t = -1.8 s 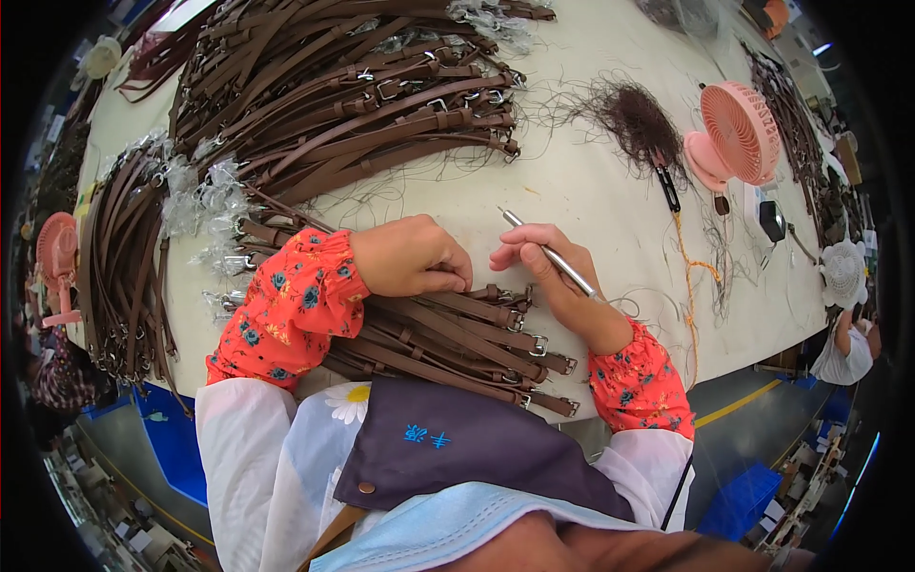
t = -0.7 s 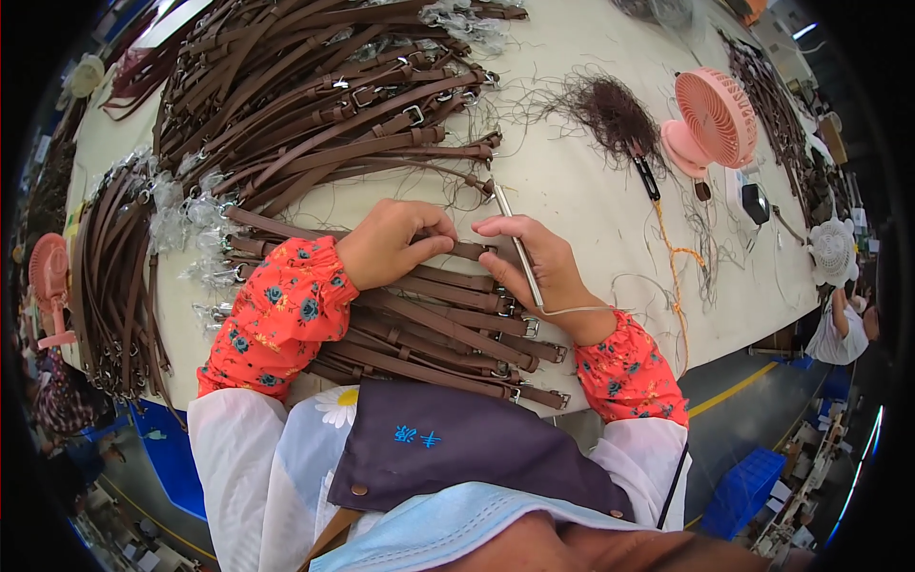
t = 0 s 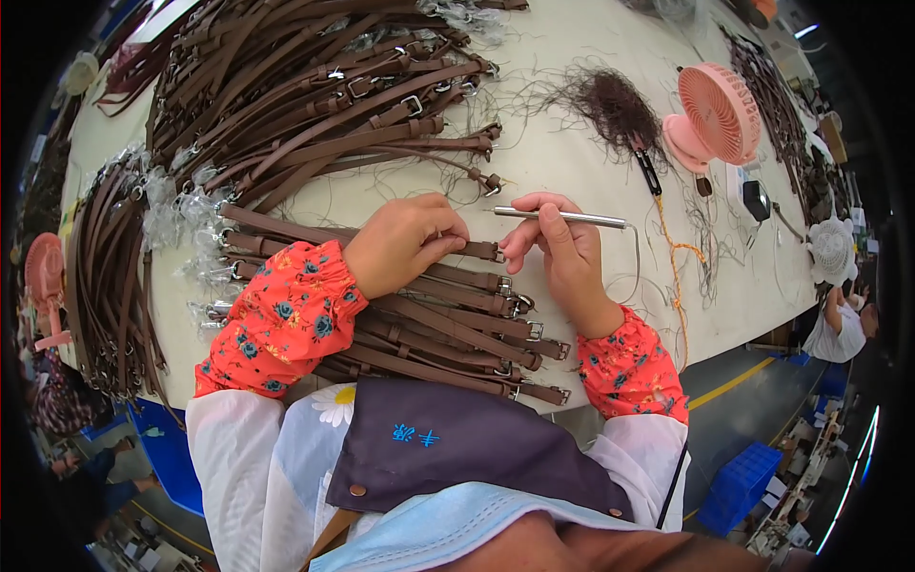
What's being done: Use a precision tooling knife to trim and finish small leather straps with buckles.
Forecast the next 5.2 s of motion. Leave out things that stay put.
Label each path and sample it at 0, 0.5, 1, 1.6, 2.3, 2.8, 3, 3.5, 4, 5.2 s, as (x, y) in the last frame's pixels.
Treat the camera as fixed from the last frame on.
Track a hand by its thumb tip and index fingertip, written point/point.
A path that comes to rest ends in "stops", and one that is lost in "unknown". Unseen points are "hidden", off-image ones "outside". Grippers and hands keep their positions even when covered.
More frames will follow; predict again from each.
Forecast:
silver pen-shaped trimming tool: (560, 216) (550, 230) (548, 231) (547, 231) (544, 233) (542, 232) (541, 232) (555, 226) (559, 221) hidden
left hand: (457, 247)/(458, 234) (452, 249)/(446, 244) (449, 255)/(446, 252) (453, 254)/(449, 252) (444, 253)/(444, 247) (451, 251)/(448, 245) (453, 254)/(449, 249) (441, 238)/(437, 229) (451, 259)/(456, 238) (452, 249)/(450, 242)
right hand: (551, 206)/(516, 205) (521, 224)/(496, 237) stops

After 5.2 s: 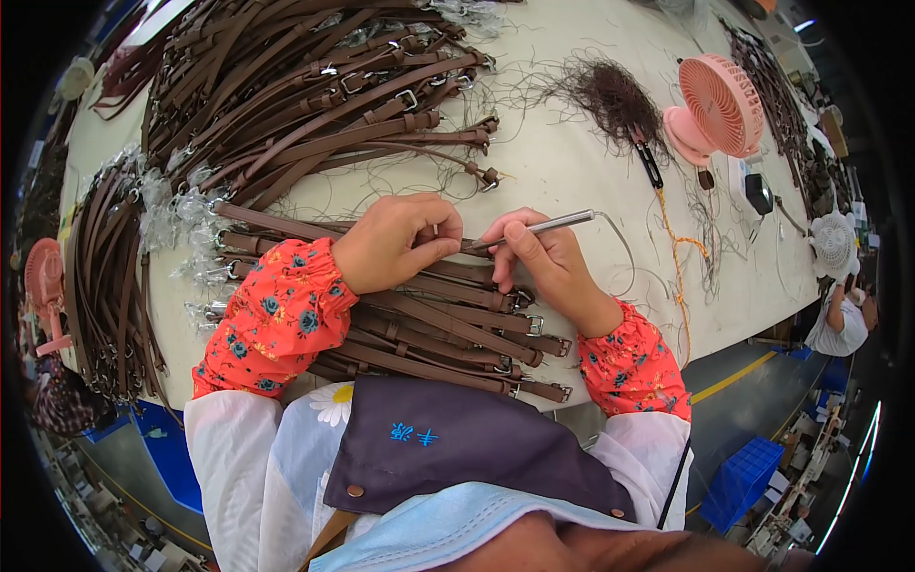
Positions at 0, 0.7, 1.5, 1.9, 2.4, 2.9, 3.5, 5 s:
silver pen-shaped trimming tool: hidden (542, 225) (539, 225) (555, 227) (543, 230) (528, 224) stops
brown leather strap with buckle: (329, 236) (333, 236) (334, 236) (317, 243) (450, 248) stops
brown leather strap with buckle: (386, 147) (386, 147) (386, 147) (386, 147) (439, 206) (435, 210) (366, 197) (354, 196)
left hand: (450, 245)/(448, 237) (451, 242)/(453, 234) (454, 240)/(454, 233) (436, 281)/(450, 278) (416, 201)/(435, 185) (432, 202)/(413, 198) (316, 160)/(304, 136) (453, 233)/(465, 216)

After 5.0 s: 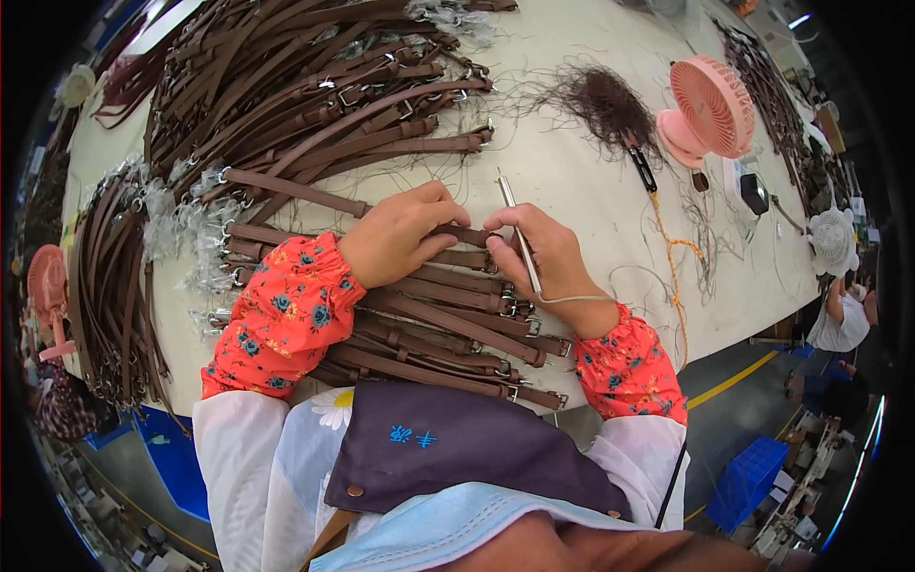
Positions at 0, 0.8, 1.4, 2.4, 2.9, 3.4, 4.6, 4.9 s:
silver pen-shaped trimming tool: (520, 235) (537, 223) (535, 224) (538, 223) (538, 222) (543, 222) (543, 221) (550, 220)
left hand: (449, 241)/(460, 225) (454, 232)/(453, 226) (452, 234)/(451, 230) (456, 229)/(453, 223) (456, 227)/(453, 224) (447, 216)/(448, 208) (446, 219)/(447, 204) (450, 238)/(447, 226)
right hand: (495, 244)/(496, 224) (514, 219)/(493, 232) (515, 217)/(490, 234) (518, 215)/(491, 228) (516, 216)/(492, 228) (520, 215)/(494, 225) (523, 214)/(496, 222) (532, 212)/(505, 210)

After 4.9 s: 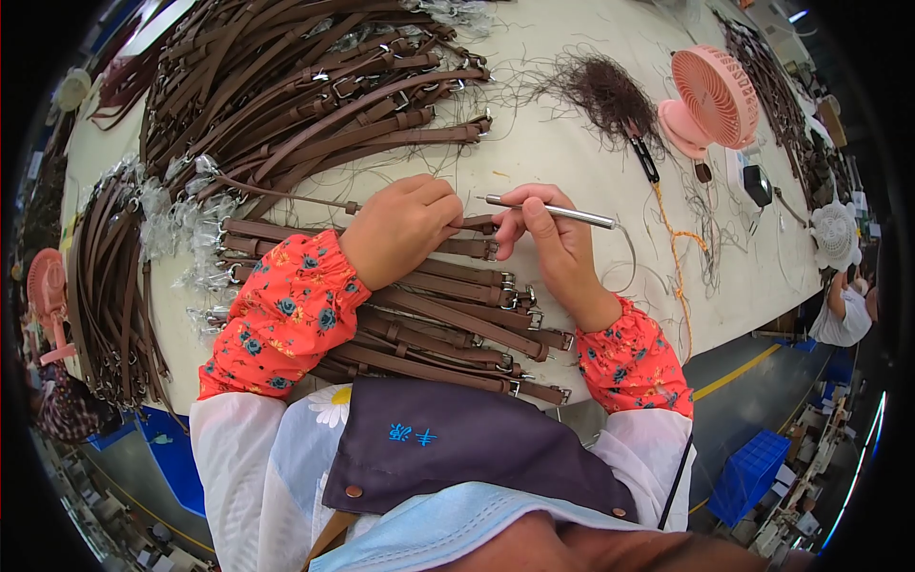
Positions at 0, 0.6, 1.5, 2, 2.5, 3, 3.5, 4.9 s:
silver pen-shaped trimming tool: (552, 210) (551, 213) (542, 216) (542, 216) (555, 207) (542, 212) (541, 213) (524, 224)
left hand: (449, 230)/(446, 218) (450, 236)/(455, 220) (454, 223)/(448, 212) (451, 219)/(445, 208) (463, 224)/(461, 217) (458, 214)/(453, 211) (458, 215)/(452, 211) (462, 225)/(466, 212)
right hand: (533, 203)/(505, 201) (529, 204)/(503, 210) (515, 212)/(494, 225) (516, 212)/(494, 223) (537, 199)/(509, 212) (519, 207)/(495, 223) (519, 206)/(494, 224) (492, 229)/(495, 210)

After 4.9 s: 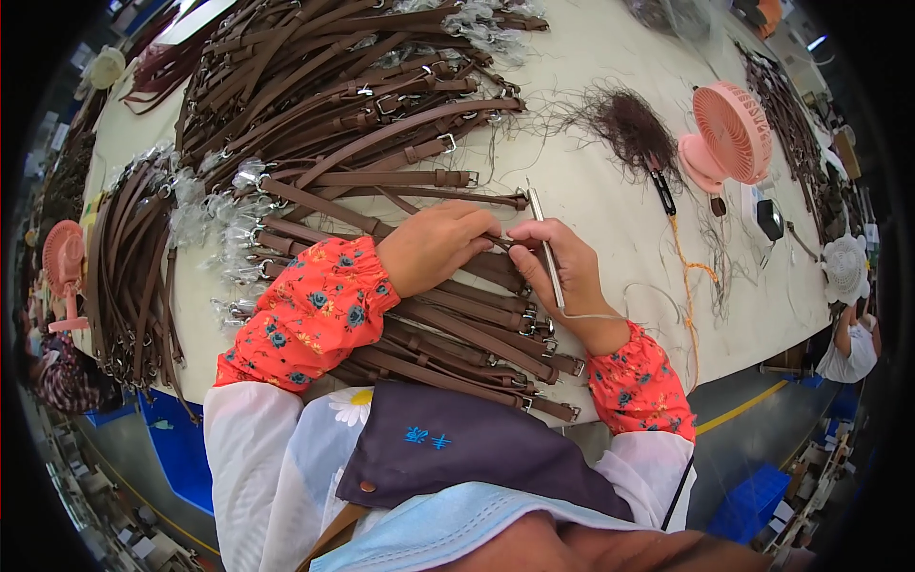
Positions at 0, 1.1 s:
brown leather strap with buckle: (369, 225) (403, 184)
left hand: (487, 245)/(492, 233) (340, 109)/(316, 119)
right hand: (516, 251)/(520, 233) (528, 236)/(532, 218)

